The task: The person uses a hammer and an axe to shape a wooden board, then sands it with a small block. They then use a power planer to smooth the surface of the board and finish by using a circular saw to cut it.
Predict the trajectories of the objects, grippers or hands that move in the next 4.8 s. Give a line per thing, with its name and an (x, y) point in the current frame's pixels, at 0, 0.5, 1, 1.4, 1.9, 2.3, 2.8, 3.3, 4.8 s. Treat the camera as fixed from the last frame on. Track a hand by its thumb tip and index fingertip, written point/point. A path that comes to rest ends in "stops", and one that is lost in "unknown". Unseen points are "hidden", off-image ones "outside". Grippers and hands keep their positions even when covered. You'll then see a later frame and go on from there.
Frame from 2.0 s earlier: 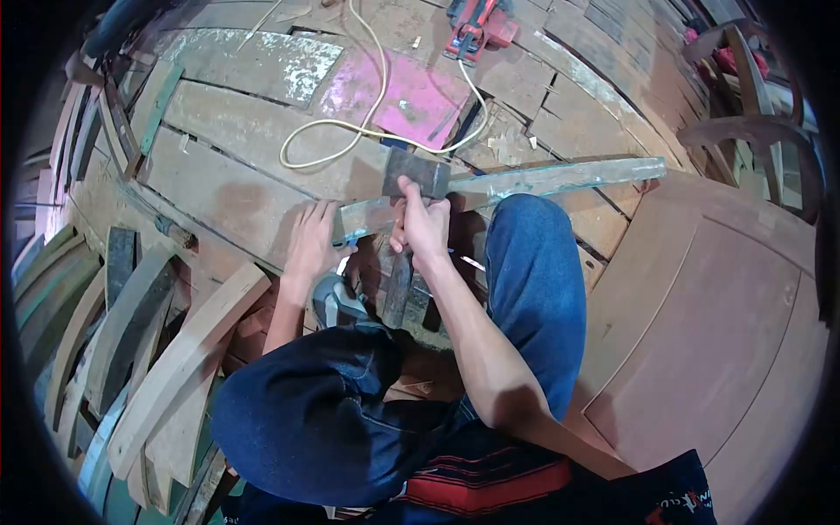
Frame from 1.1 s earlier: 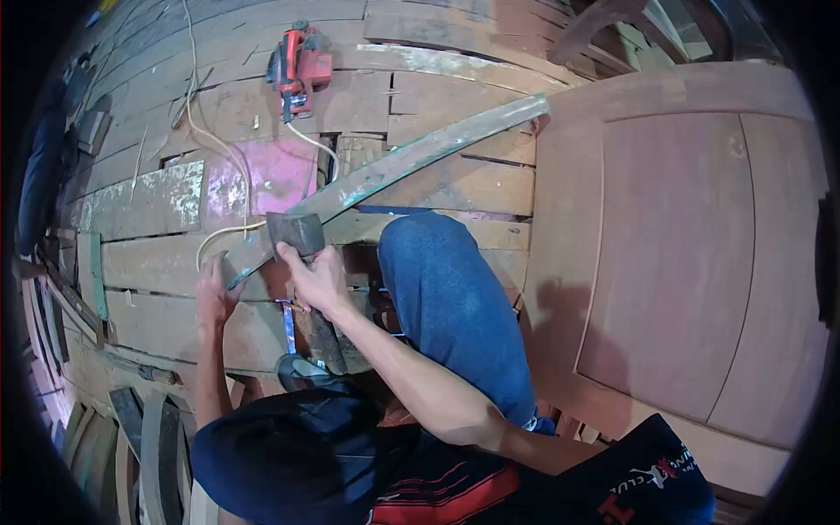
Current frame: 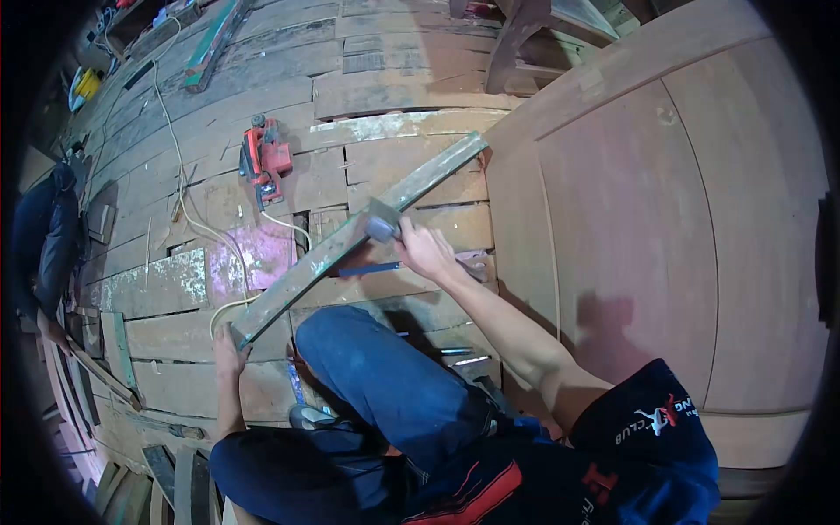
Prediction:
curved green-painted wooden board: (344, 239) (351, 234) (347, 238) (335, 250) (345, 245) (338, 249) (347, 241) (339, 250) (343, 268)
short-handled axe: (399, 234) (452, 208) (466, 164) (474, 157) (445, 208) (374, 256) (350, 274) (374, 252) (419, 289)
left hand: (248, 348)/(228, 322) (247, 348)/(228, 322) (249, 347)/(231, 321) (248, 347)/(230, 324) (248, 348)/(231, 325) (249, 347)/(231, 324) (248, 348)/(231, 326) (249, 348)/(232, 326) (276, 369)/(244, 337)
right hand: (399, 240)/(406, 226) (443, 214)/(455, 201) (457, 167)/(473, 163) (462, 153)/(476, 153) (435, 191)/(443, 206) (359, 244)/(374, 256) (330, 267)/(352, 276) (360, 240)/(375, 252) (406, 296)/(422, 293)

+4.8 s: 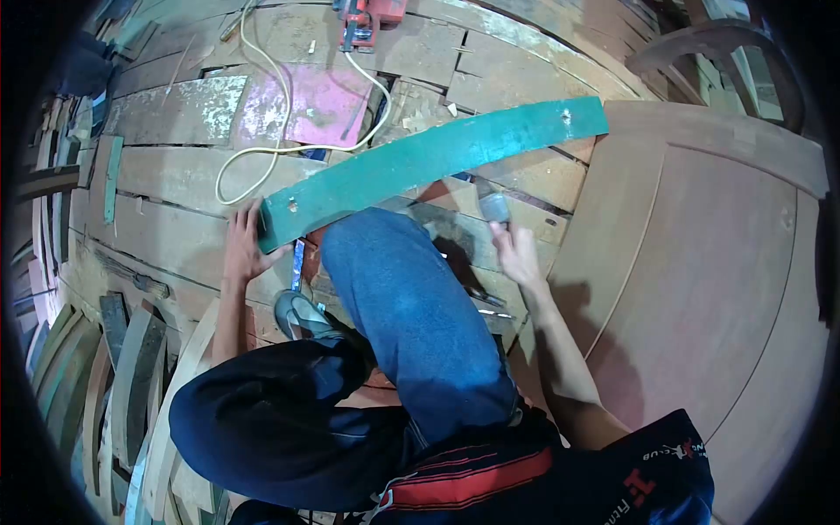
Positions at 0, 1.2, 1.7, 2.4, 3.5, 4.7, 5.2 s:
short-handled axe: (500, 223) (467, 215) (478, 211) (478, 227) (453, 218) (490, 200) (367, 205)
left hand: (285, 246)/(260, 197) (286, 244)/(260, 197) (286, 243)/(261, 195) (285, 243)/(260, 196) (285, 244)/(262, 195) (262, 249)/(228, 222) (241, 286)/(224, 272)
right hand: (486, 225)/(498, 227) (446, 225)/(473, 216) (453, 213)/(480, 214) (454, 236)/(481, 235) (430, 228)/(457, 218) (489, 183)/(487, 209) (351, 186)/(368, 205)

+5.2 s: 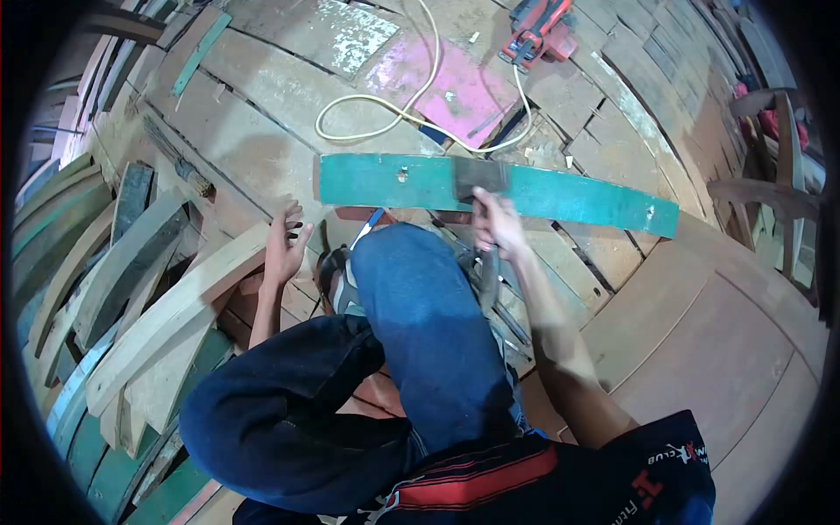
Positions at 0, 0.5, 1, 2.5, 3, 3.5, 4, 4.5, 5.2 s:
curved green-painted wooden board: (514, 190) (514, 190) (514, 190) (514, 190) (514, 190) (512, 185) (518, 193) (512, 199) (496, 208)
short-handled axe: (483, 213) (468, 207) (423, 194) (610, 230) (656, 232) (627, 240) (616, 269) (603, 279) (605, 280)
left hand: (310, 226)/(296, 203) (298, 227)/(287, 204) (318, 221)/(307, 199) (347, 211)/(350, 169) (348, 211)/(349, 169) (353, 209)/(354, 147) (357, 224)/(346, 173) (357, 235)/(335, 198) (336, 241)/(318, 191)
right hand: (476, 189)/(482, 213) (458, 181)/(468, 206) (407, 176)/(420, 200) (603, 236)/(612, 238) (653, 232)/(653, 241) (620, 241)/(624, 247) (610, 263)/(610, 276) (593, 272)/(595, 285) (596, 273)/(595, 290)

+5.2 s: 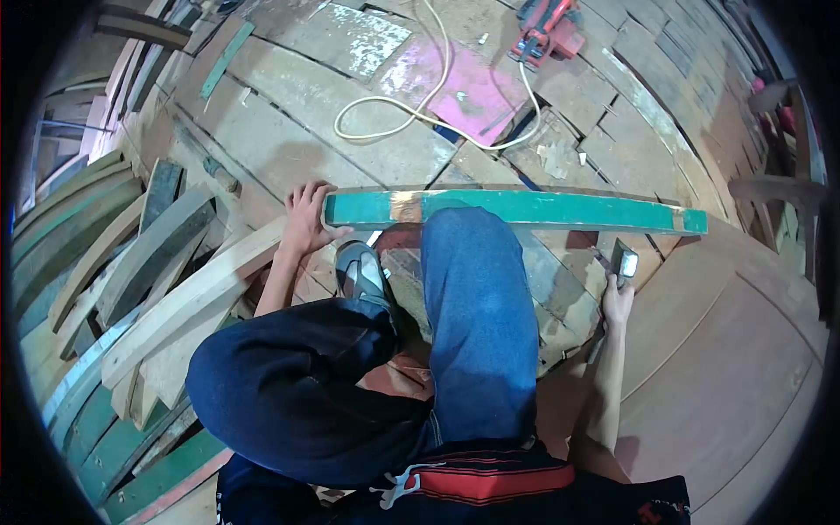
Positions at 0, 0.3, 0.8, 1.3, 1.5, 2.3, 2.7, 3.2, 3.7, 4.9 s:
curved green-painted wooden board: (512, 207) (511, 210) (517, 219) (541, 228) (544, 228) (537, 179) (524, 175) (509, 191) (520, 185) (548, 189)
short-handled axe: (619, 280) (618, 278) (616, 285) (613, 302) (611, 301) (617, 302) (612, 261) (432, 79) (362, 51) (373, 48)
left hand: (349, 233)/(333, 185) (344, 234)/(331, 195) (352, 243)/(342, 204) (349, 257)/(343, 225) (347, 257)/(342, 225) (357, 193)/(335, 151) (356, 221)/(344, 164) (359, 240)/(346, 190) (360, 243)/(346, 188) (367, 246)/(357, 189)
right hand: (610, 272)/(609, 290) (608, 270)/(604, 287) (611, 281)/(600, 282) (610, 291)/(605, 301) (608, 292)/(603, 302) (618, 286)/(615, 304) (607, 254)/(605, 263) (418, 86)/(432, 82) (355, 59)/(365, 56) (569, 161)/(619, 202)

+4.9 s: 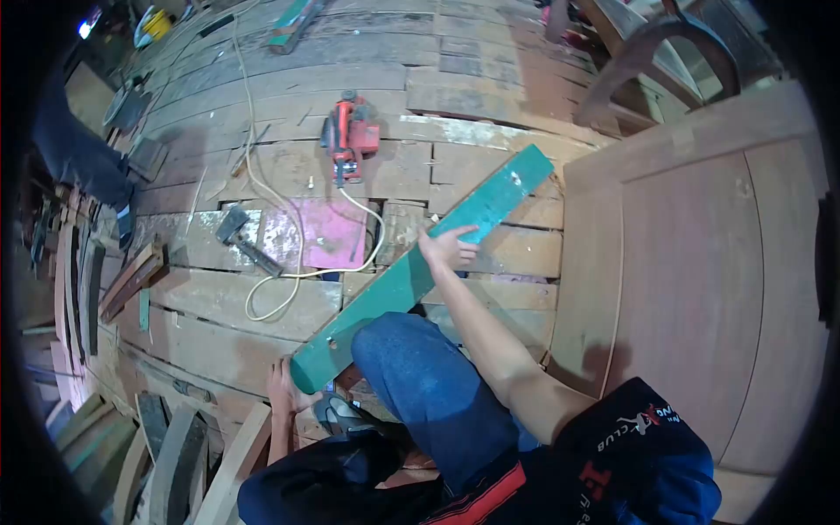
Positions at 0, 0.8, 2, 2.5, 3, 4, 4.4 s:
curved green-painted wooden board: (417, 268) (465, 193) (488, 154) stops
left hand: (323, 393)/(290, 357) (377, 377)/(360, 340) (301, 224)/(287, 192) (184, 409)/(191, 411) outside unknown
right hand: (421, 233)/(481, 230) (456, 126)/(490, 109) (479, 259)/(495, 211) (521, 288)/(527, 294) outside unknown

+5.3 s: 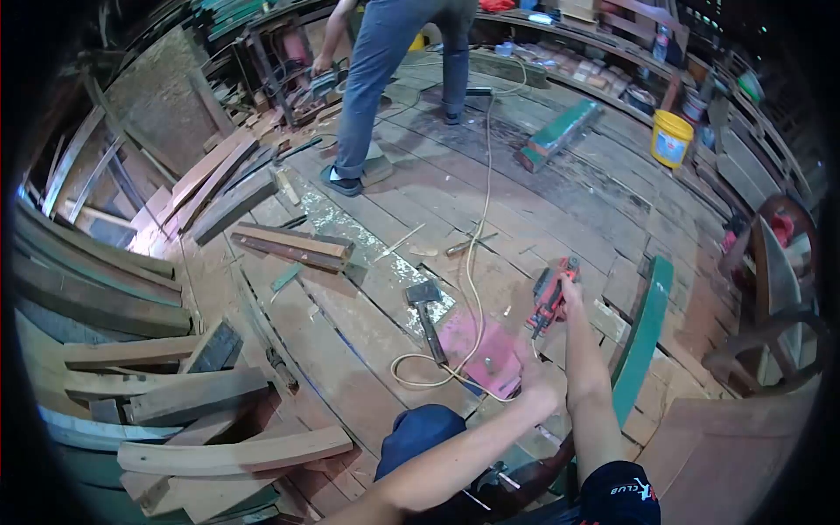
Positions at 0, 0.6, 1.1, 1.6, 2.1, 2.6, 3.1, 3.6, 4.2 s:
red corded power planer: (551, 297) (548, 312) (552, 318) (554, 422) (574, 457) (578, 460) (574, 461) stops
left hand: (546, 394)/(541, 388) (550, 390)/(540, 379) (568, 395)/(555, 385) (607, 328)/(590, 325) (621, 353)/(606, 351) (616, 355)/(602, 355) (622, 364)/(605, 362) (623, 364)/(605, 362) (623, 373)/(607, 368)
right hand: (557, 277)/(567, 271) (555, 288)/(555, 294) (561, 313)/(558, 317) (572, 403)/(564, 405) (578, 424)/(569, 425) (580, 416)/(572, 417) (583, 421)/(574, 421) (585, 426)/(576, 426) (585, 432)/(575, 432)

